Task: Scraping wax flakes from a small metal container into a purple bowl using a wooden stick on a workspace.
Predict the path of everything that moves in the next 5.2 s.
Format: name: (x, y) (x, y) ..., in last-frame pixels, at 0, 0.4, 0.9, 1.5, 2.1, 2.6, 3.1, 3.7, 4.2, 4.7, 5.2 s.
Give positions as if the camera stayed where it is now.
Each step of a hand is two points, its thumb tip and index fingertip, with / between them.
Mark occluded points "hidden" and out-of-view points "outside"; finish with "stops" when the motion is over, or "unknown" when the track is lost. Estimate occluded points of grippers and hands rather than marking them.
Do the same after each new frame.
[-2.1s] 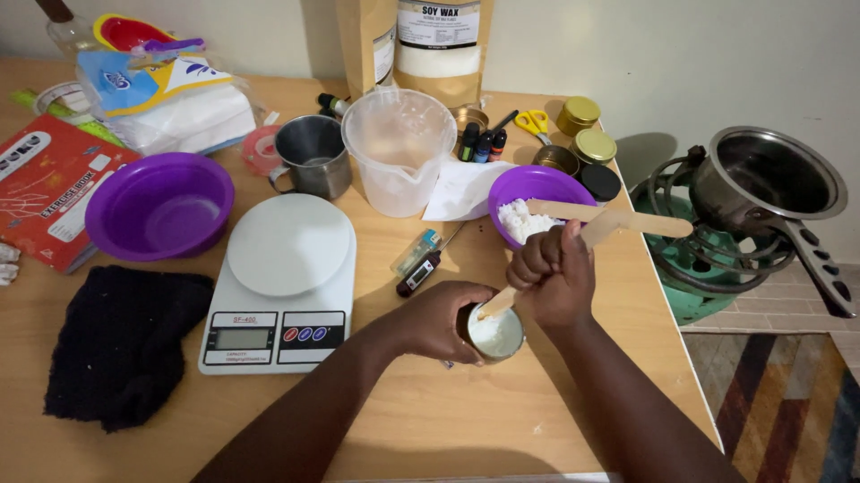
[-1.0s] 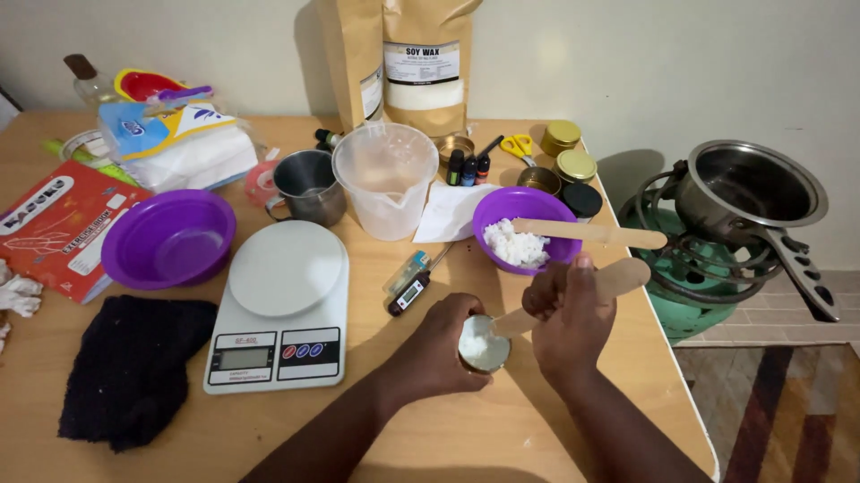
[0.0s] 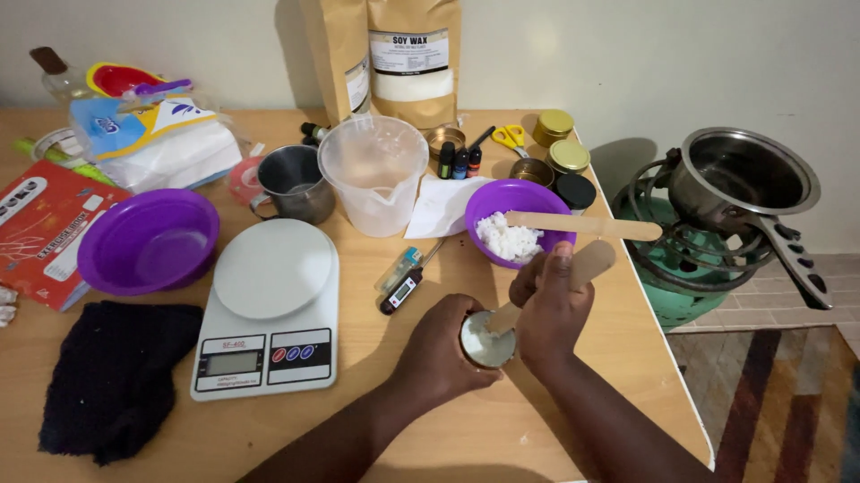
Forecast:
flat wooden stick: (550, 290) (544, 284) (538, 274) (534, 281) (557, 297) (565, 291) (557, 283) (540, 283) (568, 300) (560, 302) (552, 285)
left hand: (500, 375)/(482, 325) (490, 382)/(490, 318) (478, 391)/(496, 321) (455, 395)/(487, 331) (496, 364)/(473, 311) (499, 364)/(486, 317) (489, 381)/(493, 320) (481, 394)/(498, 332) (502, 377)/(489, 320) (512, 371)/(487, 317) (504, 379)/(485, 322)
right hand: (565, 244)/(544, 287) (558, 240)/(549, 283) (551, 228)/(537, 277) (546, 244)/(536, 295) (568, 255)/(549, 302) (581, 247)/(558, 296) (572, 239)/(562, 284) (553, 243)/(546, 294) (576, 263)/(565, 307) (567, 260)/(546, 300) (558, 240)/(548, 278)

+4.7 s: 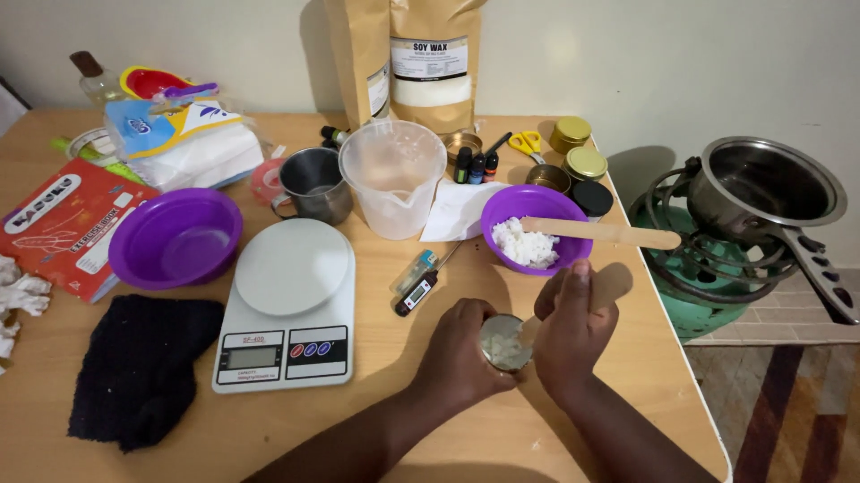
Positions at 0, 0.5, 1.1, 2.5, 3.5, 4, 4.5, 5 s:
small round metal tin: (505, 343) (502, 343) (499, 350) (546, 208) (541, 212) (540, 210) (547, 209) (548, 212)
flat wooden stick: (574, 307) (565, 290) (552, 281) (637, 252) (618, 253) (631, 257) (626, 252) (635, 253)
left hand: (524, 375)/(499, 320) (515, 383)/(497, 325) (501, 397)/(501, 324) (524, 220)/(566, 179) (531, 212)/(560, 180) (526, 207)/(559, 184) (524, 212)/(568, 197) (526, 210)/(566, 197)
right hand: (582, 265)/(560, 305) (573, 245)/(561, 283) (561, 237)/(555, 282) (635, 222)/(601, 234) (608, 218)/(580, 230) (617, 217)/(587, 232) (605, 219)/(582, 234) (605, 223)/(587, 240)

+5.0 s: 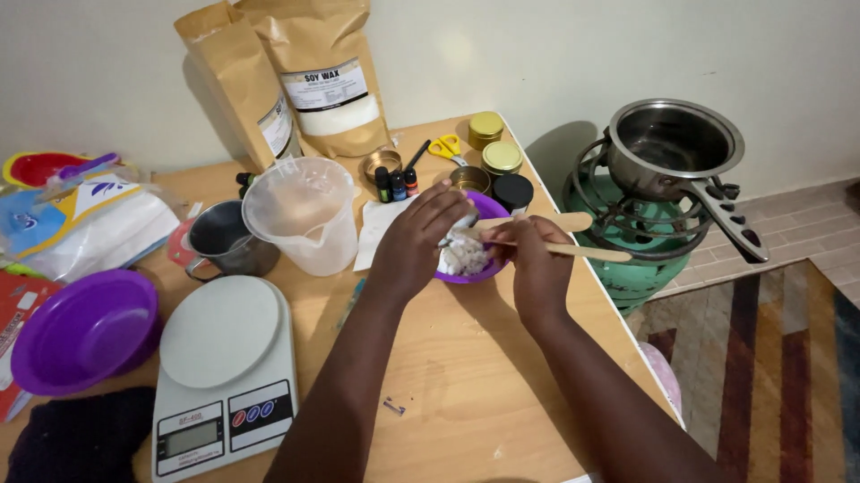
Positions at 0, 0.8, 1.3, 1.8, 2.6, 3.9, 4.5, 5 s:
small round metal tin: (457, 223) (462, 233) (462, 236) (459, 232) (437, 215) (437, 347) stops
flat wooden stick: (544, 247) (535, 257) (536, 258) (536, 250) (552, 241) (500, 250) (365, 230) (379, 238)
flat wooden stick: (532, 224) (532, 224) (532, 224) (532, 224) (532, 224) (532, 224) (515, 225) (490, 232)
left hand: (438, 224)/(470, 205) (445, 233)/(473, 211) (443, 233)/(478, 212) (451, 231)/(482, 211) (426, 213)/(453, 187) (469, 253)/(478, 246) (395, 235)/(387, 239) (389, 233)/(392, 237)
right hand: (510, 223)/(498, 243) (495, 227)/(483, 255) (494, 234)/(494, 255) (499, 231)/(501, 257) (529, 204)/(507, 238) (465, 245)/(489, 218) (545, 206)/(576, 194) (492, 225)/(491, 213)

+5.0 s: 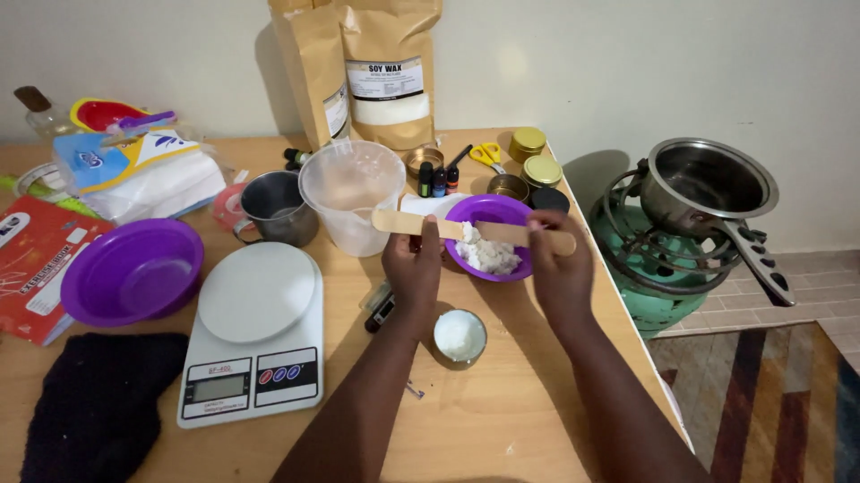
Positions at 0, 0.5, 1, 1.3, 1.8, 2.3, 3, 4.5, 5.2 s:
flat wooden stick: (421, 225) (418, 232) (429, 240) (435, 240) (430, 238) (432, 237) (442, 247) (432, 245) (462, 287)
flat wooden stick: (525, 236) (532, 246) (513, 254) (516, 251) (513, 254) (527, 247) (551, 235) (552, 242) (552, 242)
left hand: (431, 223)/(432, 227) (427, 228)/(423, 216) (444, 232)/(440, 221) (447, 232)/(445, 221) (443, 230)/(439, 218) (446, 232)/(430, 217) (456, 239)/(458, 237) (448, 243)/(452, 223) (487, 282)/(469, 239)
right hand: (533, 228)/(533, 217) (537, 229)/(524, 229) (512, 242)/(501, 242) (513, 239)/(507, 239) (506, 246)/(497, 243) (526, 239)/(517, 233) (550, 222)/(545, 221) (614, 219)/(638, 236) (472, 291)/(476, 261)

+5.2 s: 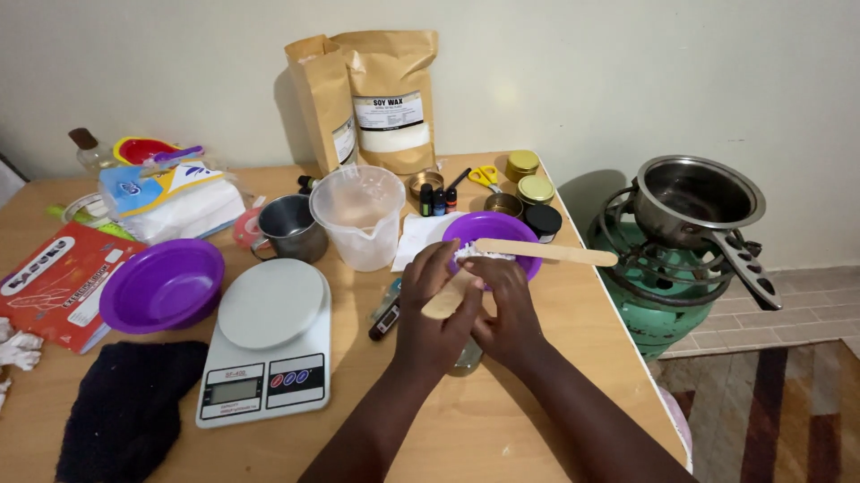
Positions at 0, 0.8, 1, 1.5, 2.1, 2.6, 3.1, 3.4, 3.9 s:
flat wooden stick: (453, 288) (535, 268) (514, 289) (507, 337) (513, 327) (517, 313) (518, 308) (517, 307) (512, 299)
left hand: (474, 282)/(457, 244) (467, 387)/(459, 310) (473, 376)/(460, 323) (482, 364)/(450, 324) (478, 372)/(450, 327) (476, 370)/(453, 326) (472, 373)/(453, 326) (473, 373)/(454, 328) (470, 372)/(463, 325)
right hand: (464, 295)/(465, 265) (526, 263)/(533, 260) (521, 267)/(520, 254) (515, 317)/(508, 342) (526, 302)/(523, 330) (535, 283)/(532, 315) (535, 276)/(527, 309) (534, 272)/(529, 308) (511, 271)/(504, 294)

